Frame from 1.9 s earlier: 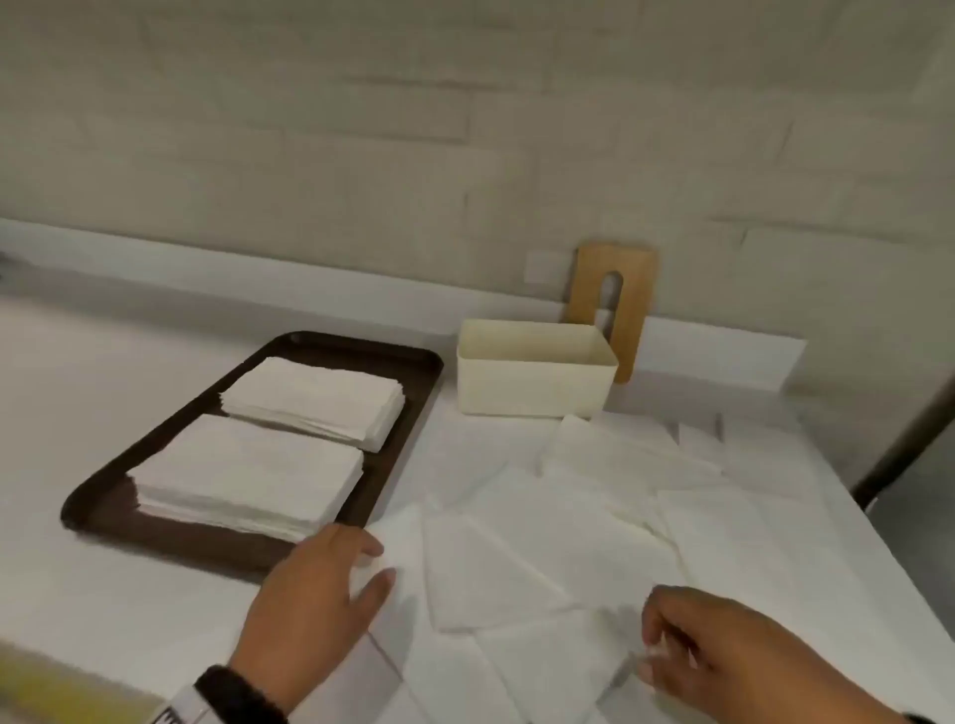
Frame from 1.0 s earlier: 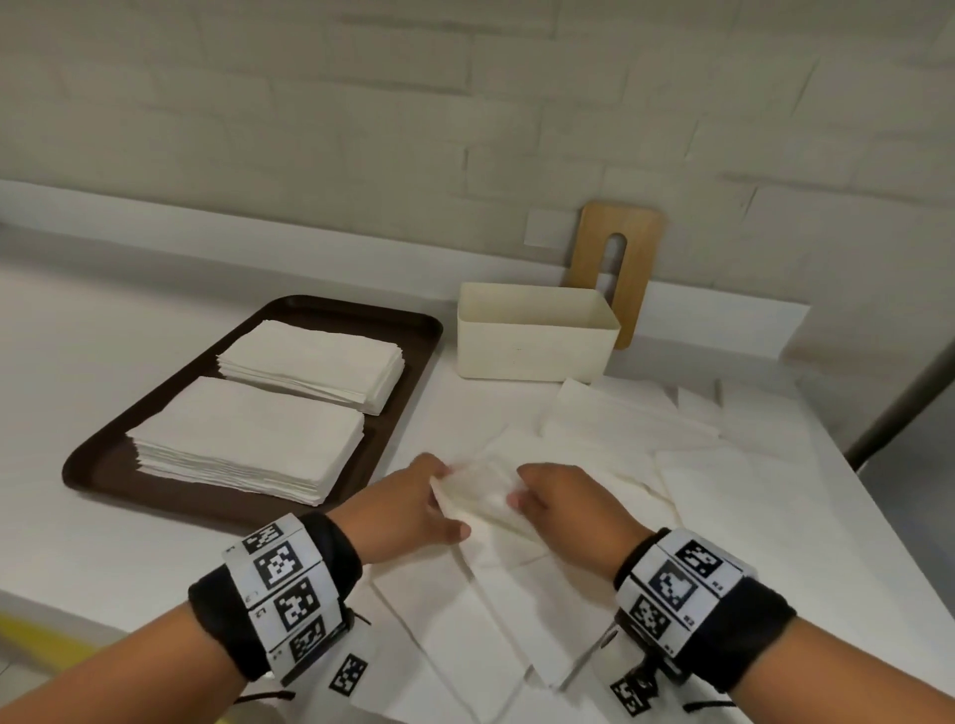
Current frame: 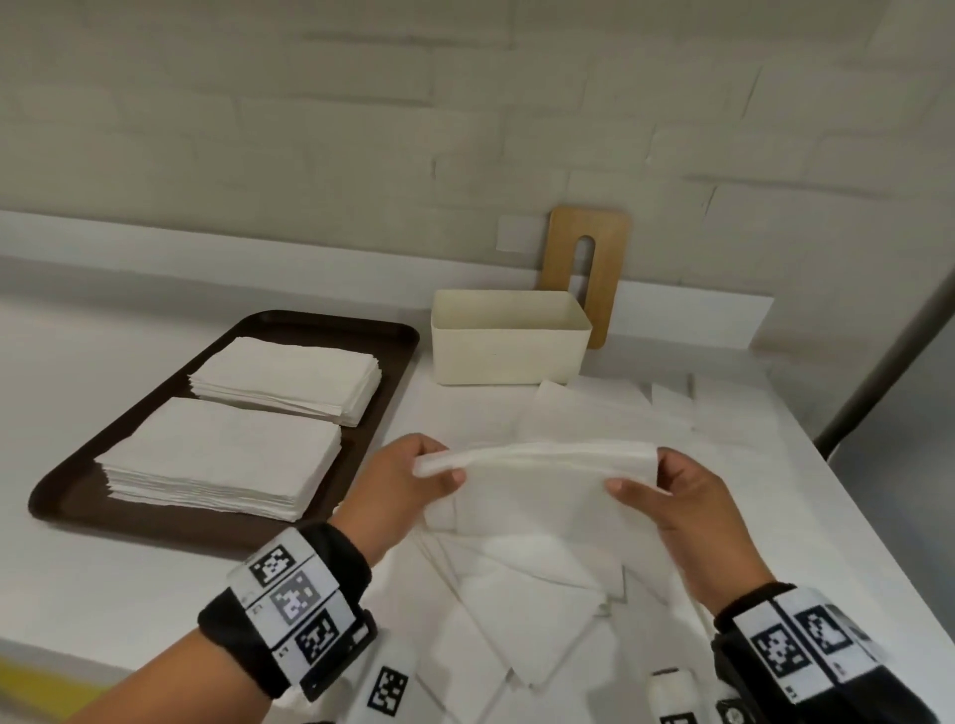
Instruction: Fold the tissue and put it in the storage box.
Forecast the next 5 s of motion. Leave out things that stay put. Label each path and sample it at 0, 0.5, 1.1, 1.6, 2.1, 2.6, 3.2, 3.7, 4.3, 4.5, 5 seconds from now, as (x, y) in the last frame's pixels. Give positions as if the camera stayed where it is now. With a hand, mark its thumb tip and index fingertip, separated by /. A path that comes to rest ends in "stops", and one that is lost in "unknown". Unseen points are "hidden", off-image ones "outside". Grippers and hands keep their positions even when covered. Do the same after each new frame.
white tissue bunch: (540, 487) (555, 490) (567, 486) (576, 423) (560, 406) (557, 405) (564, 420) (565, 471) (568, 444) (555, 479) (550, 475)
left hand: (465, 465)/(451, 464) (490, 480)/(475, 434) (500, 480)/(488, 429) (541, 383)/(525, 307) (537, 394)/(526, 352) (555, 415)/(525, 361) (477, 413)/(464, 380) (486, 418)/(494, 426) (516, 443)/(501, 424) (501, 476)/(494, 447) (480, 436)/(483, 422)
right hand: (606, 487)/(611, 464) (601, 519)/(625, 460) (616, 508)/(649, 430) (596, 364)/(585, 333) (579, 394)/(575, 360) (561, 415)/(582, 379) (640, 452)/(643, 426) (629, 472)/(639, 462) (633, 443)/(644, 431) (600, 506)/(618, 470) (610, 519)/(609, 498)

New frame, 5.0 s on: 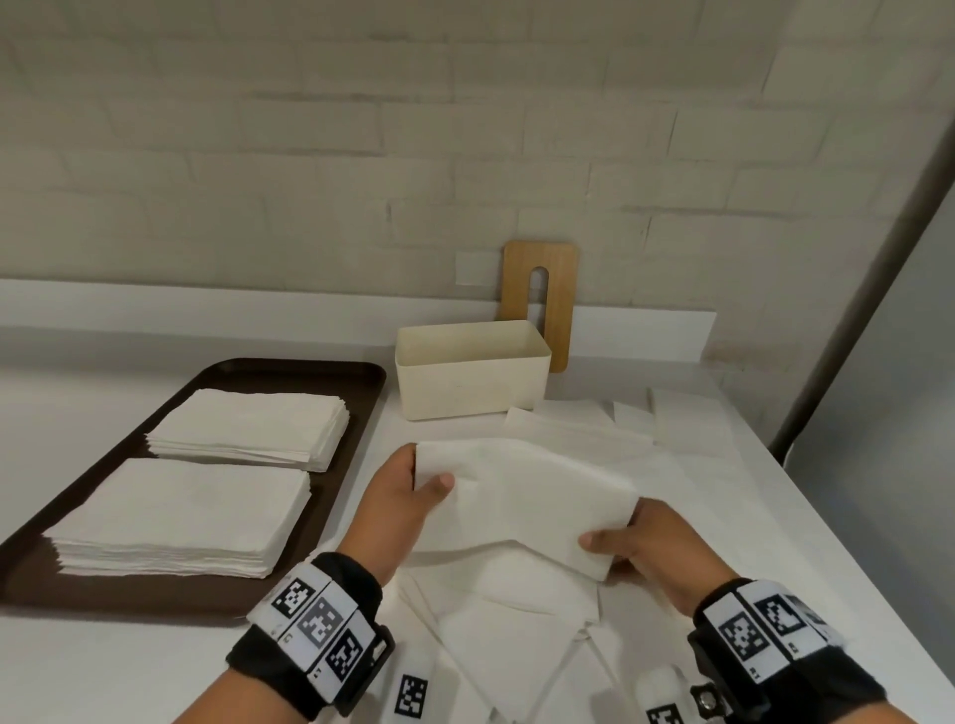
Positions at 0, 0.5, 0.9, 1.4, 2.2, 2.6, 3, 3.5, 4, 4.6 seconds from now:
white tissue bunch: (519, 503) (546, 469) (541, 466) (524, 480) (524, 497) (509, 346) (478, 326) hidden hidden hidden
left hand: (448, 471)/(450, 457) (525, 397)/(536, 372) (548, 444)/(510, 402) (513, 418)/(499, 398) (452, 498)/(445, 473) (431, 340)/(401, 311) (416, 324)/(420, 308) (430, 347)/(419, 332) (426, 342)/(406, 327) (427, 529)/(406, 501)
right hand: (580, 541)/(578, 520) (556, 422)/(551, 384) (526, 465)/(531, 431) (527, 549)/(524, 511) (592, 508)/(604, 492) (586, 334)/(619, 311) (542, 299)/(524, 300) (526, 343)/(525, 320) (508, 346)/(524, 331) (479, 554)/(493, 502)

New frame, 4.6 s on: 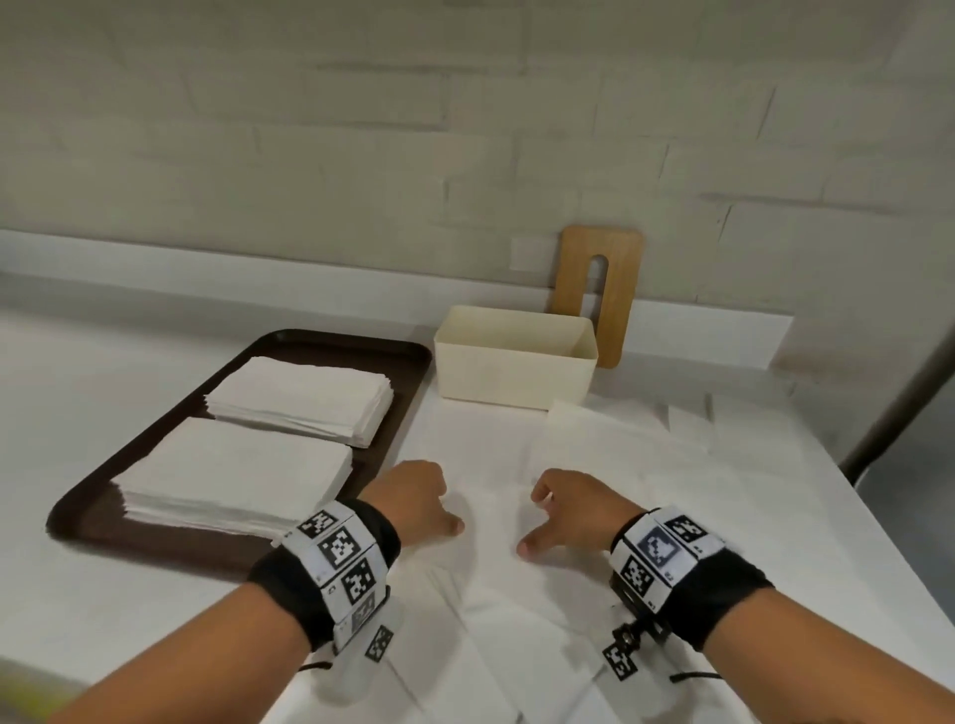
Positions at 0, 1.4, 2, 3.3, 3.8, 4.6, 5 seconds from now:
white tissue bunch: (500, 545) (495, 487) (568, 455) (532, 476) (547, 479) (564, 524) (564, 486)
left hand: (463, 518)/(445, 486) (489, 434)/(501, 423) (471, 539)/(455, 493) (553, 414)/(541, 396) (505, 420)/(505, 390) (519, 502)/(503, 458) (545, 493)/(545, 458)
right hand: (515, 550)/(532, 497) (519, 474)/(547, 463) (590, 427)/(582, 397) (541, 448)/(549, 460) (602, 507)/(589, 476) (626, 551)/(624, 490) (610, 461)/(621, 410)

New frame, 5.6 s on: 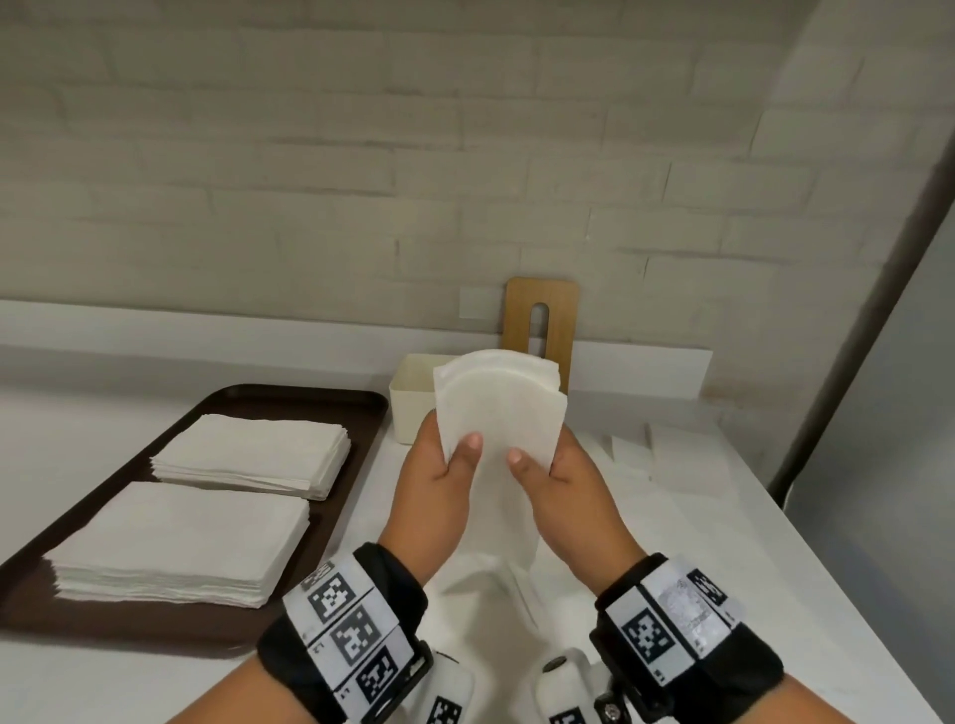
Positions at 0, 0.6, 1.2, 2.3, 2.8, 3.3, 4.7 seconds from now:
white tissue bunch: (498, 448) (489, 482) (510, 482) (517, 526) (514, 520) (518, 472) (529, 531)
left hand: (482, 426)/(478, 398) (497, 475)/(467, 427) (435, 493)/(430, 459) (449, 526)/(448, 505) (460, 505)/(470, 489) (492, 440)/(506, 415) (456, 534)/(464, 502)
right hand: (505, 448)/(505, 407) (478, 493)/(534, 426) (571, 494)/(585, 476) (581, 537)/(581, 499) (554, 505)/(585, 426) (542, 437)/(529, 407) (596, 563)/(595, 527)

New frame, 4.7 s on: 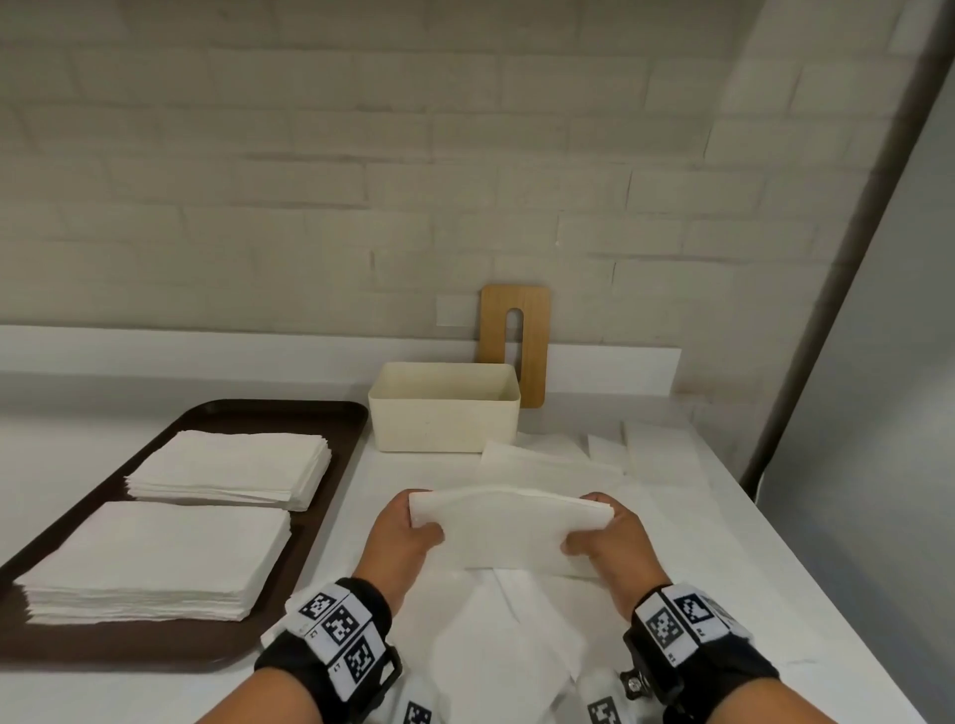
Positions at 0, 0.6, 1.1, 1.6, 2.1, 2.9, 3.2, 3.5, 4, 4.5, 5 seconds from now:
white tissue bunch: (507, 528) (490, 435) (453, 372) hidden hidden hidden hidden hidden hidden hidden hidden
white tissue bunch: hidden hidden hidden hidden (451, 651) (438, 667) (430, 620) (404, 688) (425, 624) (474, 530) (466, 537)
left hand: (437, 535)/(444, 503) (413, 431)/(399, 401) (389, 358)/(399, 357) (403, 374)/(406, 366) (379, 527)/(366, 526) (404, 604)/(398, 592) (375, 563)/(374, 548) (346, 652)/(334, 580) (376, 550)/(373, 536) (424, 538)/(418, 499) (402, 530)/(392, 504)
right hand: (572, 555)/(570, 521) (553, 441)/(573, 419) (511, 356)/(500, 355) (494, 375)/(485, 380) (444, 576)/(447, 552) (433, 636)/(449, 593) (430, 556)/(443, 557) (395, 663)/(419, 595) (449, 627)/(443, 577) (524, 552)/(534, 501) (522, 564)/(522, 535)

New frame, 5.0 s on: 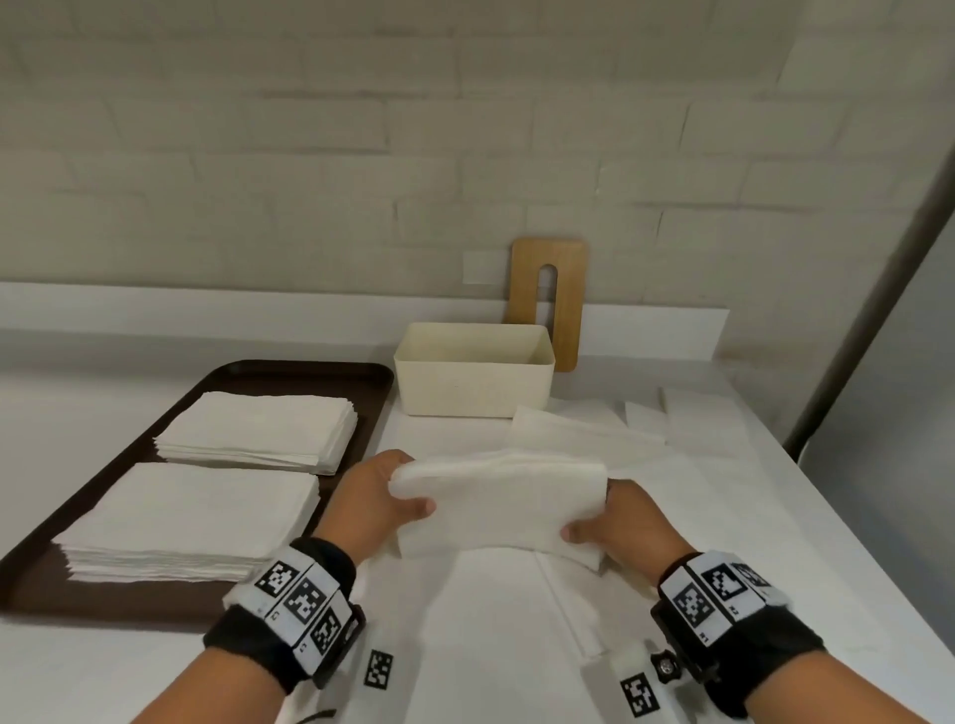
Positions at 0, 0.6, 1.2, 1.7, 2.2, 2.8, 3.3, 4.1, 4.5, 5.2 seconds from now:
white tissue bunch: (501, 508) (503, 467) (483, 443) (499, 428) (506, 492) (501, 375) (482, 331) hidden hidden hidden
white tissue sheet: hidden hidden hidden hidden hidden hidden hidden (697, 568) (697, 568) (690, 549)
left hand: (434, 499)/(423, 472) (482, 437)/(484, 401) (475, 442)/(450, 406) (433, 478)/(424, 464) (421, 509)/(432, 479) (419, 370)/(394, 329) (415, 318)/(426, 313) (458, 347)/(470, 349) (577, 478)/(582, 481) (658, 530)/(626, 461)
right hand: (559, 537)/(559, 506) (507, 449)/(508, 414) (465, 454)/(495, 393) (557, 428)/(568, 395) (592, 499)/(577, 480) (569, 383)/(577, 370) (545, 301)/(534, 310) (587, 348)/(588, 352) (688, 484)/(695, 477) (706, 502)/(704, 494)

